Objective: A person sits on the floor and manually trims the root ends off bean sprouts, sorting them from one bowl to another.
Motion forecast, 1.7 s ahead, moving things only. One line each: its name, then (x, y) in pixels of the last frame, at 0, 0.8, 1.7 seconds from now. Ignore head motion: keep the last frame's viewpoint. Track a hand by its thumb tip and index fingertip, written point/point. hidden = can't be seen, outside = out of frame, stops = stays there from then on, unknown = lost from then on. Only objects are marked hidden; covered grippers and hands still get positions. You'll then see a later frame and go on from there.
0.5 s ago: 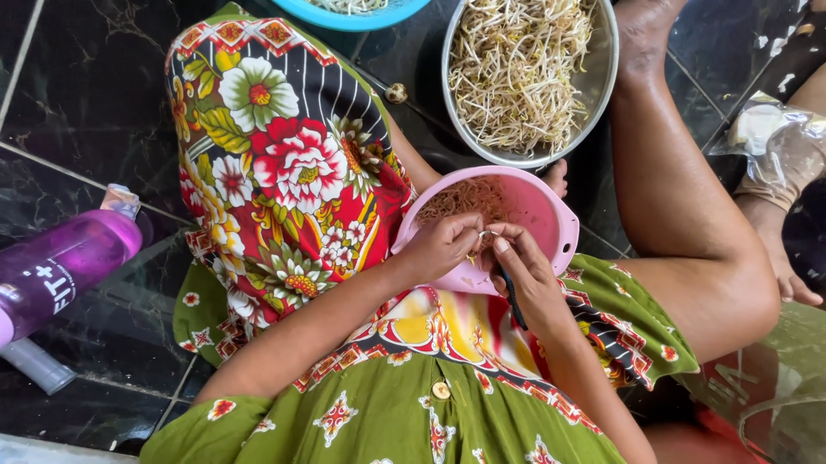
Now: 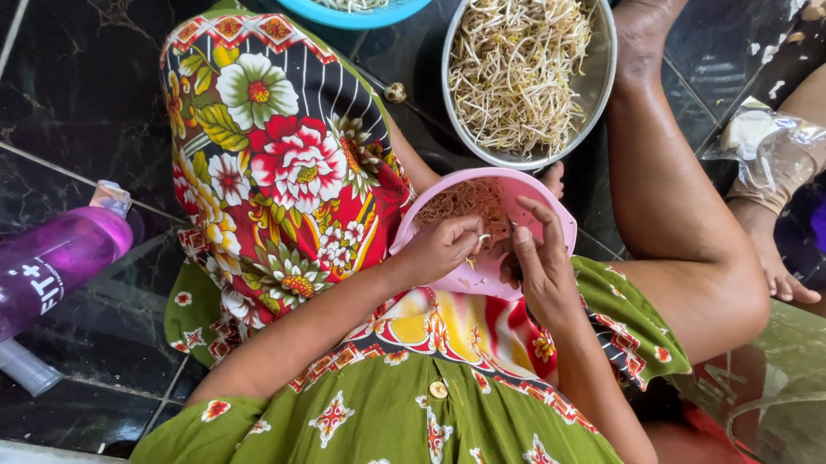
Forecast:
small black-handled knife: (515, 258) (522, 255) (575, 200)
single bean sprout: (483, 240) (483, 240) (503, 205)
right hand: (523, 232)/(519, 203) (503, 249)/(512, 192) (533, 204)/(529, 194)

